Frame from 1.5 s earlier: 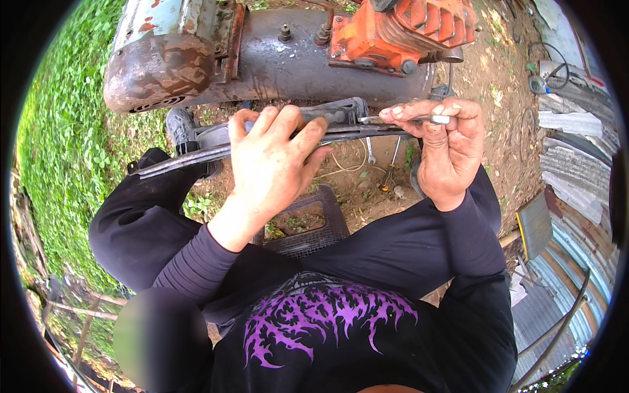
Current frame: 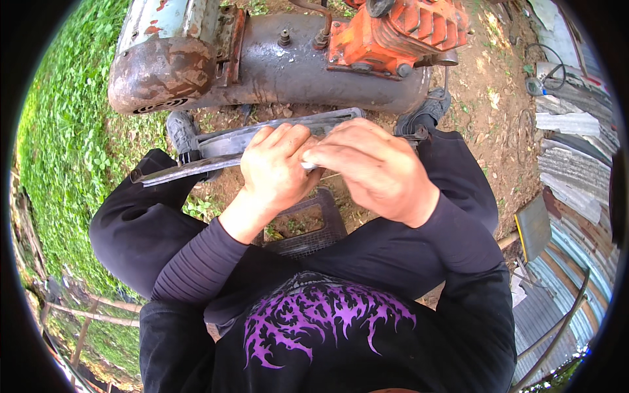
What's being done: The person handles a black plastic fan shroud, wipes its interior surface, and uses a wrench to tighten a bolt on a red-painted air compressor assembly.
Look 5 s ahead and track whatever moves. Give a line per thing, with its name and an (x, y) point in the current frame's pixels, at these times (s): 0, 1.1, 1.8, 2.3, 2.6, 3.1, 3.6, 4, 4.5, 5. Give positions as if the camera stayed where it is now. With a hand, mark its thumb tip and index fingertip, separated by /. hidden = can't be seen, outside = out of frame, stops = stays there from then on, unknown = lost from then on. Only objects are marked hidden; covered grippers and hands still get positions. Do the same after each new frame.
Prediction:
silver wrench: (316, 157) (379, 131) (409, 112) (364, 138) (302, 149) (408, 117) (406, 124) (308, 150) (409, 114) (407, 119)
left hand: (318, 158)/(314, 151) (322, 150)/(319, 141) (324, 152)/(320, 141) (318, 148)/(313, 141) (311, 151)/(305, 140) (324, 147)/(319, 141) (323, 148)/(318, 141) (312, 151)/(307, 144) (322, 148)/(316, 141) (323, 147)/(315, 140)
right hand: (337, 164)/(317, 151) (399, 127)/(391, 125) (437, 111)/(445, 99) (372, 134)/(366, 130) (314, 167)/(297, 149) (437, 111)/(439, 98) (434, 125)/(441, 111) (332, 154)/(314, 141) (426, 108)/(432, 97) (439, 116)/(442, 106)

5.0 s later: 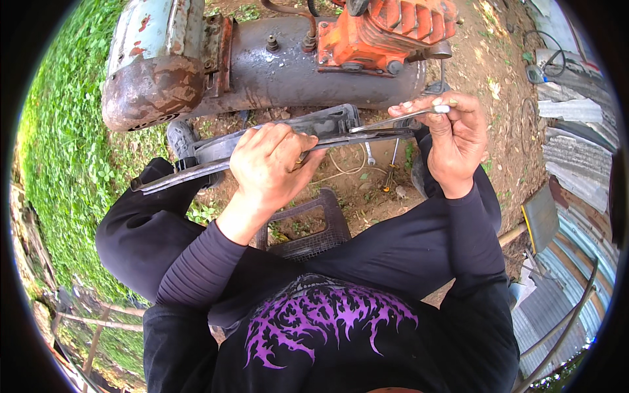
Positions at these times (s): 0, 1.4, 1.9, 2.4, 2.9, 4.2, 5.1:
silver wrench: (399, 119) (399, 121) (286, 154) (402, 112) (401, 115) (308, 151) (273, 143)
left hand: (317, 151)/(308, 146) (315, 151)/(308, 144) (303, 156)/(297, 147) (319, 149)/(310, 142) (318, 149)/(311, 141) (309, 152)/(305, 145) (276, 156)/(271, 156)
right hand: (432, 114)/(435, 103) (424, 120)/(427, 110) (303, 166)/(284, 151) (440, 110)/(441, 99) (441, 111)/(443, 102) (329, 155)/(316, 151) (279, 146)/(276, 138)

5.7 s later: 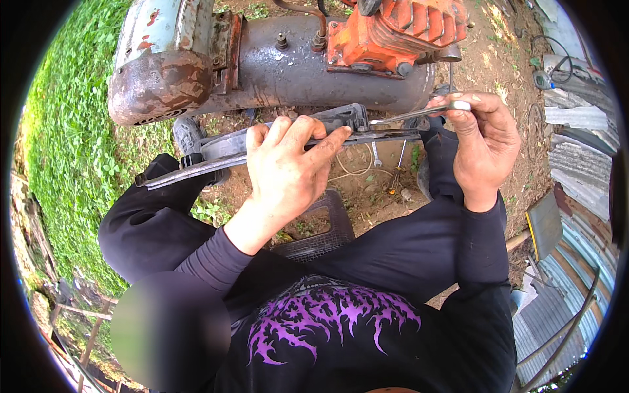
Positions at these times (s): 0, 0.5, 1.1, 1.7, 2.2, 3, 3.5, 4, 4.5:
silver wrench: (419, 113) (409, 123) (411, 124) (300, 151) (415, 105) (396, 131) (285, 143) (390, 91) (409, 116)
left hand: (330, 151)/(343, 131) (331, 155)/(344, 135) (331, 151)/(337, 138) (312, 153)/(298, 146) (328, 154)/(301, 162) (328, 148)/(300, 158) (280, 147)/(266, 133) (302, 155)/(287, 135) (304, 153)/(287, 142)
right hand: (453, 109)/(459, 98) (447, 120)/(449, 113) (450, 122)/(453, 118) (314, 160)/(298, 149) (448, 97)/(447, 83) (420, 133)/(416, 126) (299, 149)/(294, 145) (420, 78)/(420, 67) (448, 108)/(450, 100)

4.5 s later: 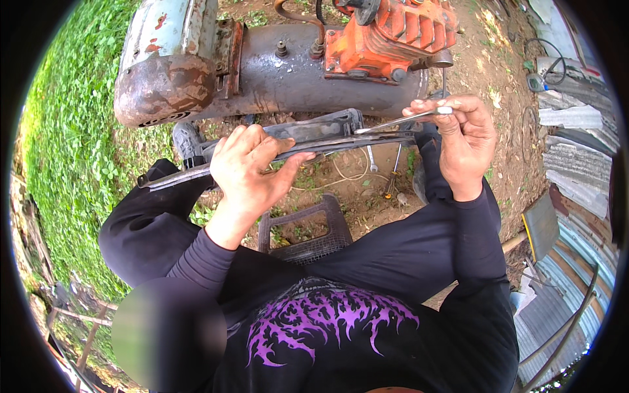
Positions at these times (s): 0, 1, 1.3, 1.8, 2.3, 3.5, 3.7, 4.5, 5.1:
silver wrench: (403, 120) (281, 155) (362, 102) (289, 160) (404, 110) (403, 113) (403, 120) (392, 112) (282, 127)
left hand: (303, 157)/(287, 146) (293, 162)/(250, 148) (304, 161)/(281, 134) (286, 160)/(277, 158) (305, 161)/(294, 145) (305, 157)/(291, 142) (306, 156)/(293, 141) (305, 155)/(292, 139) (295, 150)/(239, 149)
right hand: (440, 112)/(442, 104) (289, 161)/(283, 150) (362, 97)/(356, 89) (284, 161)/(279, 152) (433, 100)/(438, 90) (439, 105)/(446, 103) (442, 120)/(447, 116) (420, 106)/(413, 100) (293, 132)/(292, 125)

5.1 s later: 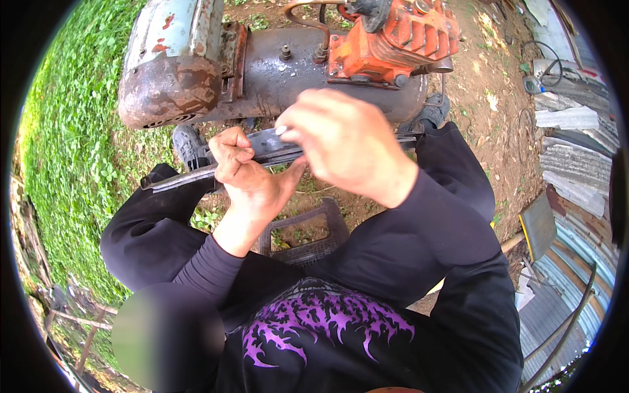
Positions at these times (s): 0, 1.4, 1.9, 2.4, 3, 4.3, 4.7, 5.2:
silver wrench: (289, 130) (409, 117) (407, 117) (406, 121) (374, 128) (410, 117) (412, 114) (408, 121)
left hand: (299, 153)/(245, 151) (308, 156)/(297, 142) (309, 157)/(298, 143) (309, 155)/(298, 142) (304, 152)/(294, 139) (307, 153)/(283, 147) stops
right hand: (300, 135)/(299, 128) (451, 106)/(447, 100) (448, 108)/(444, 103) (446, 115)/(445, 112) (382, 128)/(379, 121) (449, 106)/(448, 101) (449, 105)/(449, 101) (445, 111)/(447, 107)

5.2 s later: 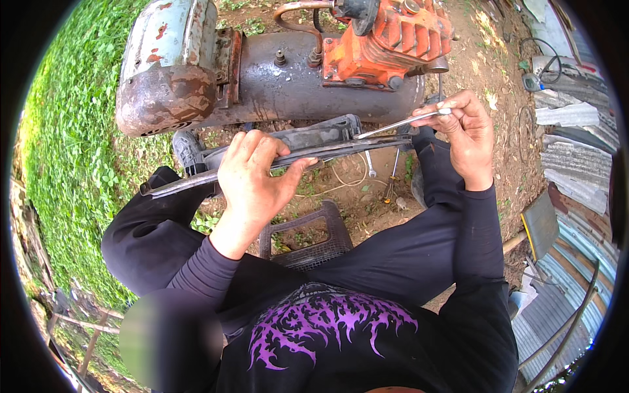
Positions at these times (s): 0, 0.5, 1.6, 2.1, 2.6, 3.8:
silver wrench: (403, 123) (303, 154) (408, 123) (404, 124) (400, 129) (356, 113)
left hand: (305, 160)/(279, 157) (291, 157)/(256, 142) (304, 162)/(287, 153) (306, 162)/(287, 154) (307, 162)/(289, 153) (311, 164)/(293, 124)
right hand: (440, 112)/(442, 108) (317, 161)/(306, 149) (444, 112)/(444, 106) (443, 111)/(442, 110) (444, 127)/(432, 120) (354, 112)/(351, 105)

